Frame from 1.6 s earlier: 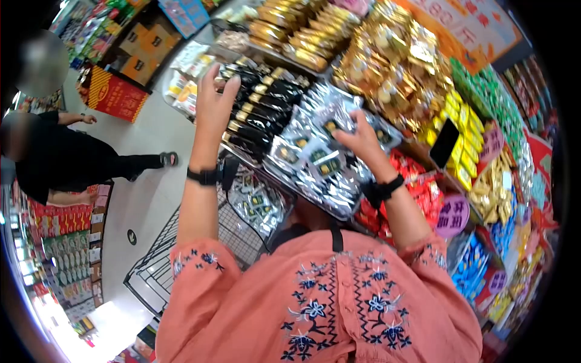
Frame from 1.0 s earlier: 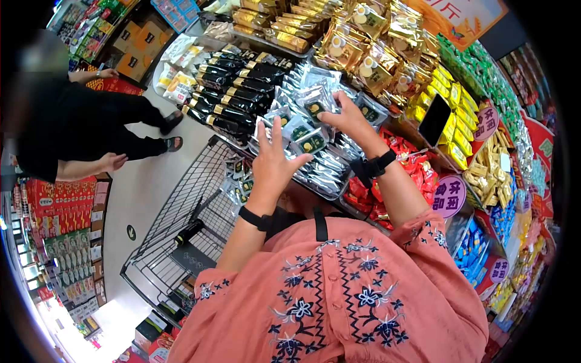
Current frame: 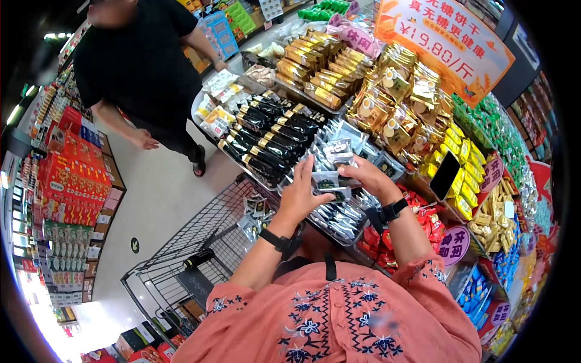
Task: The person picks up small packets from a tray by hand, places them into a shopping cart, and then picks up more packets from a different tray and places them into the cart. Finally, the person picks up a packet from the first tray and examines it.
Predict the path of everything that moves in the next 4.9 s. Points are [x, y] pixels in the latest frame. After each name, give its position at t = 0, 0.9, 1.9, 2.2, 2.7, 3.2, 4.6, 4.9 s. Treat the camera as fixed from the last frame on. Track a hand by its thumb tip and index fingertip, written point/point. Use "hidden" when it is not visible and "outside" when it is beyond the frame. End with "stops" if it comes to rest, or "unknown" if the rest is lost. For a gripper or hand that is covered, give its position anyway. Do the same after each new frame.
bunch of silver snack packets: [332, 171] [325, 177] [231, 209] hidden hidden hidden hidden hidden
left hand: [330, 199]/[309, 155] [324, 213]/[295, 164] [212, 152]/[205, 137] [237, 84]/[237, 74] [248, 73]/[249, 65] [250, 72]/[252, 64] [252, 64]/[252, 58] [257, 64]/[257, 56]
right hand: [341, 168]/[334, 158] [332, 197]/[327, 165] [264, 196]/[265, 186] [344, 156]/[343, 154] [368, 177]/[366, 175] [365, 181]/[363, 177] [371, 191]/[371, 187] [373, 184]/[374, 177]

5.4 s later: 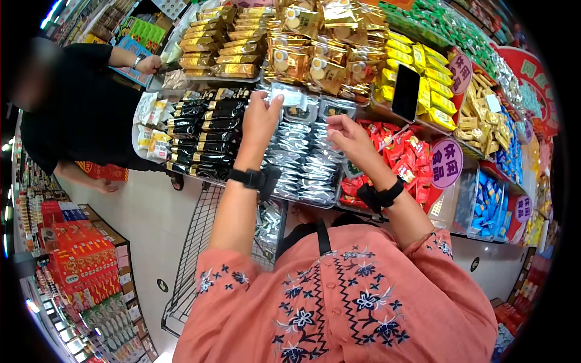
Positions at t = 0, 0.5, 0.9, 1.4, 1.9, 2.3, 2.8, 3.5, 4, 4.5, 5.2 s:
bunch of silver snack packets: [287, 97] [271, 109] [266, 125] [265, 125] [267, 124] [267, 123] [269, 123] [227, 158] [221, 225] [224, 204] hidden
left hand: [280, 97]/[264, 94] [265, 112]/[265, 113] [260, 130]/[249, 123] [267, 122]/[262, 86] [261, 127]/[268, 95] [262, 132]/[267, 100] [267, 136]/[268, 104] [242, 173]/[200, 147] [215, 222]/[218, 223] [216, 211]/[220, 213] [265, 100]/[261, 83]
right hand: [329, 131]/[327, 123] [328, 131]/[325, 122] [301, 130]/[300, 115] [296, 130]/[295, 118] [300, 129]/[300, 118] [302, 127]/[303, 111] [308, 126]/[309, 108] [311, 126]/[310, 110] [304, 136]/[302, 121] [312, 122]/[310, 102] [309, 120]/[312, 108]

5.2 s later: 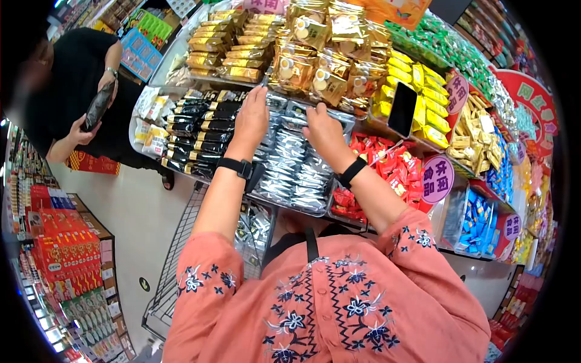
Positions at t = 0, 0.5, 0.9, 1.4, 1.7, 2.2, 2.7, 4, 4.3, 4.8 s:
bunch of silver snack packets: [298, 113] [298, 113] [315, 117] [317, 124] [323, 126] [312, 155] [221, 227] [214, 209] [216, 210] [204, 209]
left hand: [267, 106]/[265, 89] [256, 108]/[257, 103] [291, 131]/[293, 123] [296, 131]/[301, 107] [296, 134]/[303, 115] [302, 186]/[295, 152] [209, 240]/[214, 219] [221, 213]/[217, 218] [220, 214]/[220, 217] [186, 211]/[190, 212]
right hand: [307, 128]/[312, 117] [321, 134]/[326, 117] [345, 133]/[354, 115] [339, 136]/[343, 123] [347, 138]/[351, 124] [335, 154]/[333, 144] [241, 212]/[238, 198] [171, 90]/[174, 79] [173, 91]/[173, 82] [172, 97]/[174, 89]

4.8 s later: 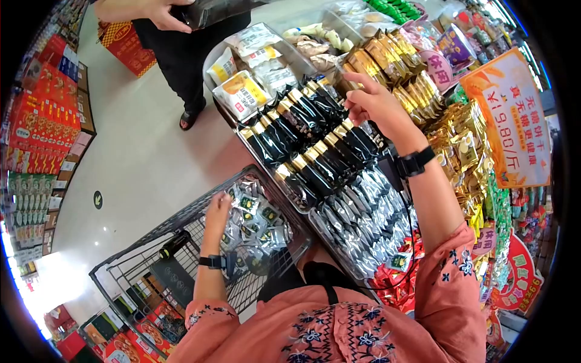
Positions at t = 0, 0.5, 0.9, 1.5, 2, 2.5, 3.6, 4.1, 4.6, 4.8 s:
left hand: [227, 196]/[225, 196] [220, 112]/[221, 102] [228, 98]/[235, 87] [231, 98]/[239, 89] [234, 97]/[239, 88] [223, 109]/[226, 99] [341, 260]/[338, 238] [340, 267]/[347, 245] [311, 270]/[304, 251] [290, 284]/[278, 267]
right hand: [351, 94]/[345, 79] [378, 160]/[369, 144] [382, 202]/[377, 188] [376, 216]/[372, 206] [375, 223]/[371, 213] [378, 233]/[374, 222] [396, 262]/[401, 250] [376, 284]/[390, 269] [370, 274]/[379, 262] [359, 269]/[367, 257]

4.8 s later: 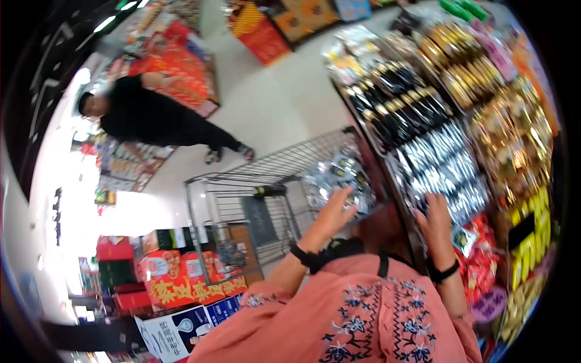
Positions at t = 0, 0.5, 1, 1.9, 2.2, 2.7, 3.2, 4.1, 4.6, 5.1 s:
left hand: [356, 208]/[350, 188] [293, 275]/[284, 266] [370, 184]/[361, 154] [408, 199]/[423, 178] [408, 198]/[426, 185] [410, 198]/[426, 188] [410, 197]/[426, 191] [408, 200]/[428, 193] stops
right hand: [419, 212]/[427, 196] [415, 204]/[422, 185] [426, 199]/[434, 184] [430, 211]/[438, 202] [435, 212]/[441, 207] [438, 214]/[442, 211] [429, 227]/[443, 216] [424, 229]/[439, 212] [424, 231]/[440, 214] [430, 233]/[444, 219]

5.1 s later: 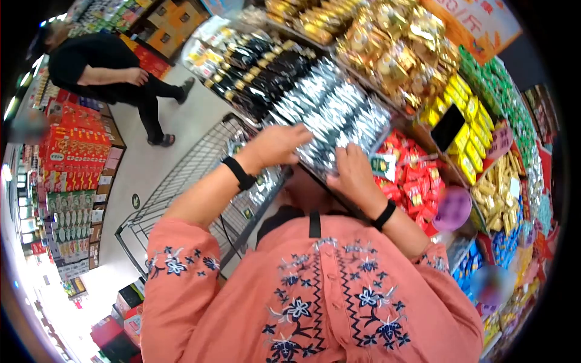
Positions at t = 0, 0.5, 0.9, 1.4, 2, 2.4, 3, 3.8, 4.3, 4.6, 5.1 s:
bunch of silver snack packets: [307, 148] [279, 139] [225, 158] [246, 162] [250, 155] hidden hidden hidden hidden hidden hidden
bunch of silver snack packets: hidden [332, 164] [332, 164] [332, 164] [332, 164] [332, 164] [340, 165] [337, 161] [338, 164] [337, 156] [221, 156]
left hand: [295, 156]/[308, 139] [280, 148]/[274, 134] [223, 158]/[230, 163] [245, 159]/[249, 165] [252, 164]/[248, 162] [303, 177]/[303, 145] [326, 173]/[342, 143] [325, 171]/[347, 146] [323, 172]/[347, 147] [326, 169]/[342, 134] [215, 154]/[222, 152]
right hand: [333, 174]/[340, 154] [339, 173]/[347, 152] [334, 172]/[341, 151] [331, 173]/[334, 145] [333, 173]/[344, 143] [337, 176]/[352, 147] [348, 180]/[359, 156] [342, 169]/[349, 154] [366, 162]/[374, 148] [380, 175]/[383, 155] [375, 173]/[384, 155]

